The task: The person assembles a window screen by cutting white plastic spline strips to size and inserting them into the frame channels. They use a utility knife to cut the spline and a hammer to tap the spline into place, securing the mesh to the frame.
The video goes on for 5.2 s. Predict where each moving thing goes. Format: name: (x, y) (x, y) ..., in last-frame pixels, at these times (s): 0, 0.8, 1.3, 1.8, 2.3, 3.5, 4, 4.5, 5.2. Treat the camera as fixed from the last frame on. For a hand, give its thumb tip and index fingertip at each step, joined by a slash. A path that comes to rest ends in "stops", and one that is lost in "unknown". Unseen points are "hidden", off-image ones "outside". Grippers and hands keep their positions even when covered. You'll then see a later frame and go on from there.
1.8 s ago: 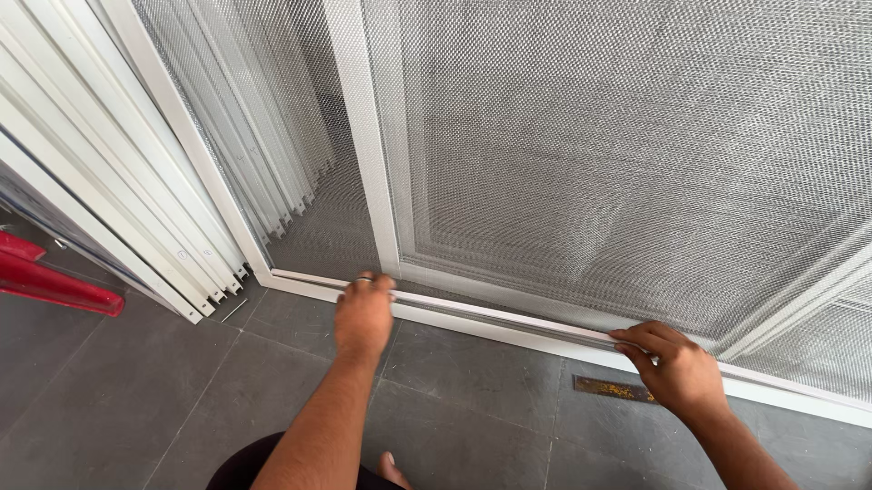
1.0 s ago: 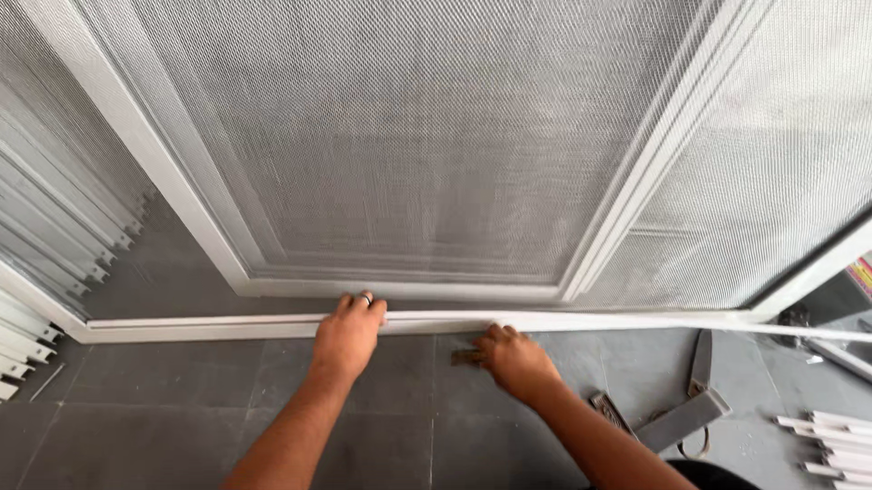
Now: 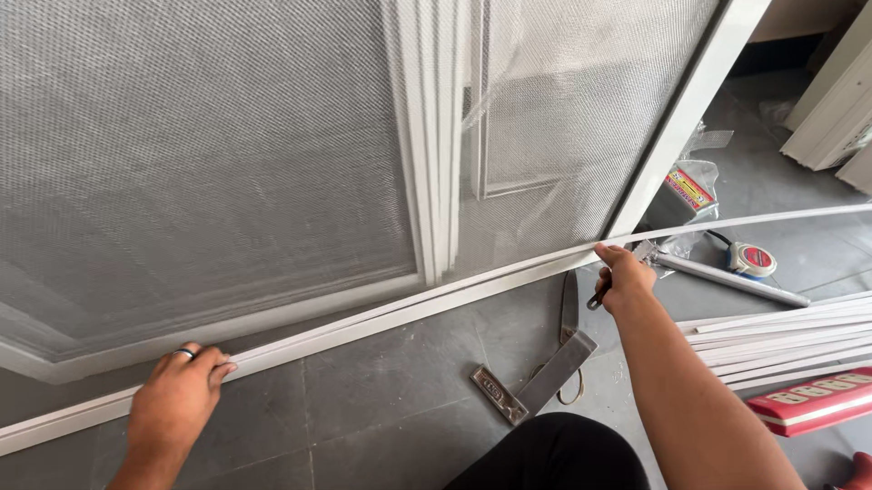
long white plastic spline strip: (436, 293) (469, 283) (527, 280) (534, 276) (535, 278) (536, 275) (577, 341) (532, 365) (336, 394)
rusty flat cutting blade: (612, 279) (636, 272) (633, 283) (637, 313) (625, 263) (632, 290) (688, 329) (638, 371) (359, 403)
left hand: (232, 366)/(220, 363) (245, 367)/(240, 353) (599, 268)/(597, 263) (589, 264)/(587, 262) (586, 264)/(583, 261) (587, 263)/(585, 261) (658, 313)/(657, 302) (511, 383)/(501, 371) (335, 400)/(330, 395)
right hand: (599, 249)/(608, 250) (606, 250)/(623, 253) (606, 264)/(619, 266) (638, 264)/(632, 285) (631, 267)/(626, 267) (633, 297)/(631, 293) (696, 292)/(677, 296) (621, 350)/(610, 360) (355, 424)/(366, 421)

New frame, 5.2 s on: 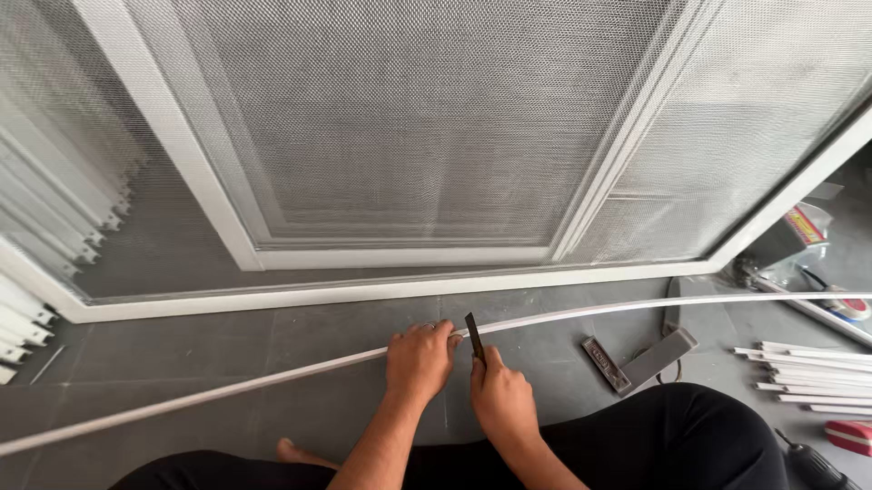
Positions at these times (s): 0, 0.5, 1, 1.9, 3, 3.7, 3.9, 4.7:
rusty flat cutting blade: (477, 344) (472, 345) (476, 369) (466, 348) (464, 345) (460, 335) (466, 342) (459, 335)
right hand: (476, 360)/(481, 361) (472, 363)/(481, 361) (481, 383)/(486, 384) (471, 367)/(478, 365) (475, 365)/(476, 354) stops

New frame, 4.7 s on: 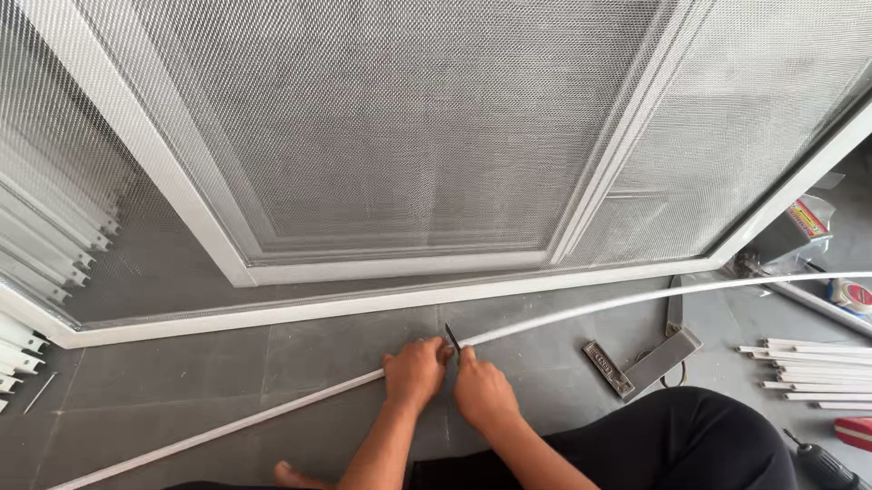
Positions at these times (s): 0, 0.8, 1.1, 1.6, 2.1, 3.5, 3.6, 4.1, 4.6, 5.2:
long white plastic spline strip: (452, 347) (458, 336) (497, 290) hidden hidden (370, 355) (261, 383) (244, 387) (222, 395) (225, 409)
rusty flat cutting blade: (455, 342) (468, 363) hidden hidden hidden (478, 396) (476, 397) (470, 405) (464, 412) (415, 346)
left hand: (450, 350)/(442, 351) (445, 343)/(441, 337) (478, 296)/(470, 288) unknown
right hand: (475, 375)/(473, 364) (481, 392)/(486, 379) (537, 317)/(570, 266) unknown

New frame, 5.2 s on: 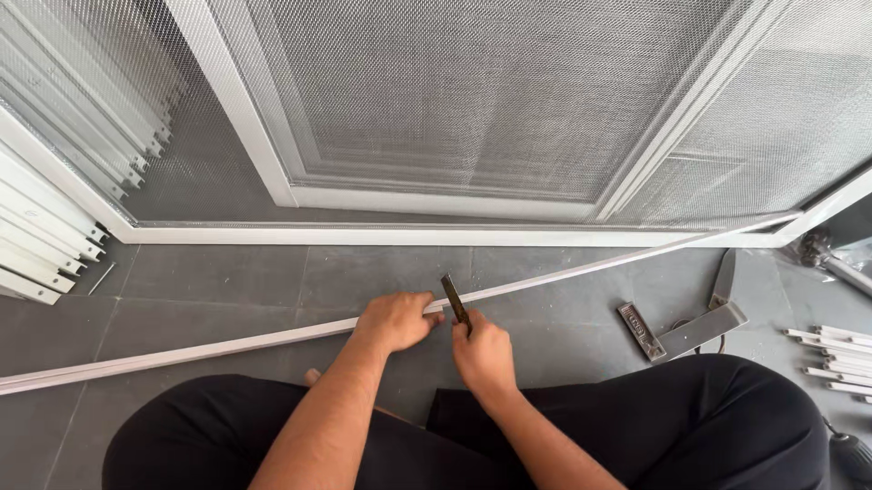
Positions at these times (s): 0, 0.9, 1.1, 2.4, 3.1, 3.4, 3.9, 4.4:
long white plastic spline strip: (272, 339) (285, 339) (283, 337) (288, 333) (278, 337) (278, 338) (293, 343) (293, 332)
left hand: (442, 319)/(425, 312) (454, 311)/(443, 307) stops
right hand: (462, 322)/(462, 322) (469, 339)/(473, 335) (468, 344)/(475, 338) (469, 325)/(472, 320) (468, 329)/(470, 325) (467, 333)/(470, 320) (476, 338)/(477, 339) (474, 339)/(474, 333)

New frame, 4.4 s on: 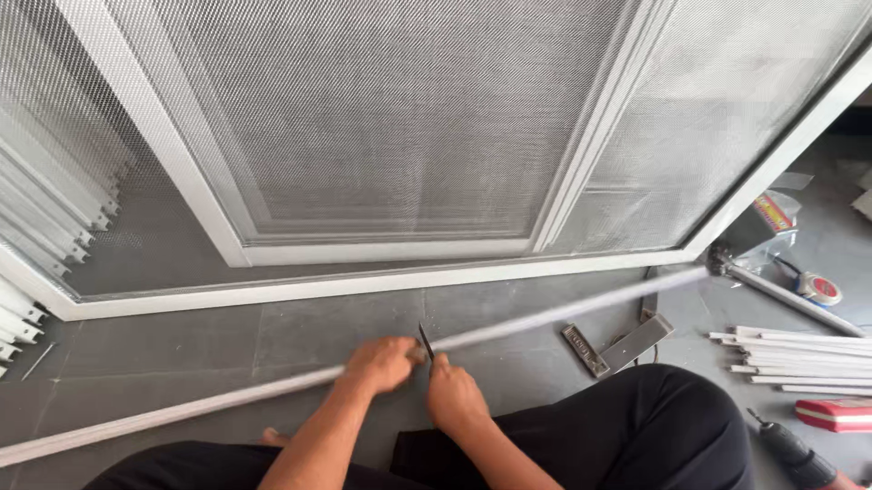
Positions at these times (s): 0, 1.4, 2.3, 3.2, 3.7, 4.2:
long white plastic spline strip: (259, 392) (256, 394) (231, 389) (212, 404) (227, 397) (242, 384)
rusty flat cutting blade: (428, 346) (428, 350) (471, 410) stops
short white plastic spline strip: hidden hidden hidden (605, 319) (764, 235) (801, 297)
left hand: (420, 355)/(415, 349) (419, 346)/(408, 345) (425, 351)/(421, 337) (435, 373)/(422, 370) (423, 369)/(428, 350) (412, 363)/(414, 331)
right hand: (443, 379)/(443, 373) (433, 386)/(437, 383) (438, 346)/(440, 334) (449, 362)/(451, 357) (561, 308)/(558, 294) (474, 325)/(471, 324)

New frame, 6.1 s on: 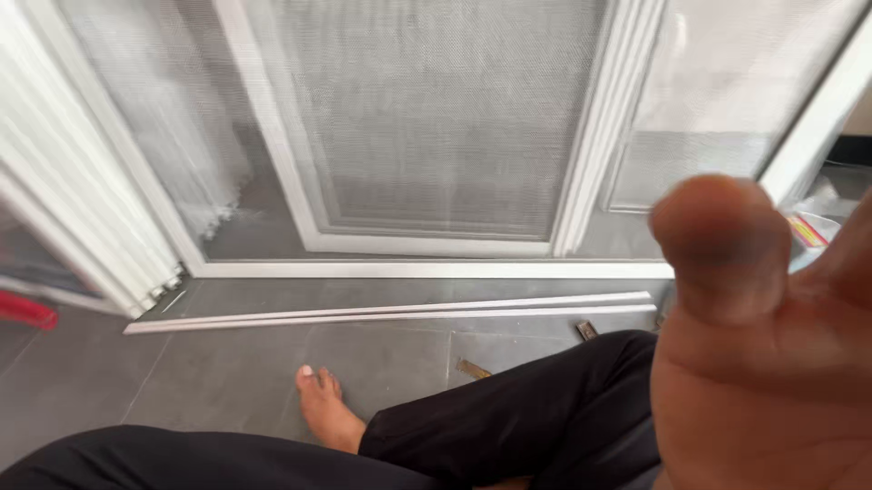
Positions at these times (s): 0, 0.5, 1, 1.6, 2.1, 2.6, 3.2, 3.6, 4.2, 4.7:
long white plastic spline strip: (395, 309) (395, 309) (395, 309) (412, 313) (447, 310) (450, 330) (427, 317) (424, 311) (449, 320) (464, 320)
long white plastic spline strip: (395, 317) (395, 317) (395, 317) (395, 317) (438, 313) (400, 346) (383, 349) (359, 363) (375, 386) (375, 386)
right hand: (190, 489)/(181, 407) (550, 266)/(577, 158) (561, 181)/(619, 42) (536, 311)/(540, 301) (540, 314)/(542, 311) (602, 335)/(622, 345) (434, 328)/(437, 317) (428, 314)/(440, 331) (471, 317)/(473, 310) (589, 376)/(592, 351)

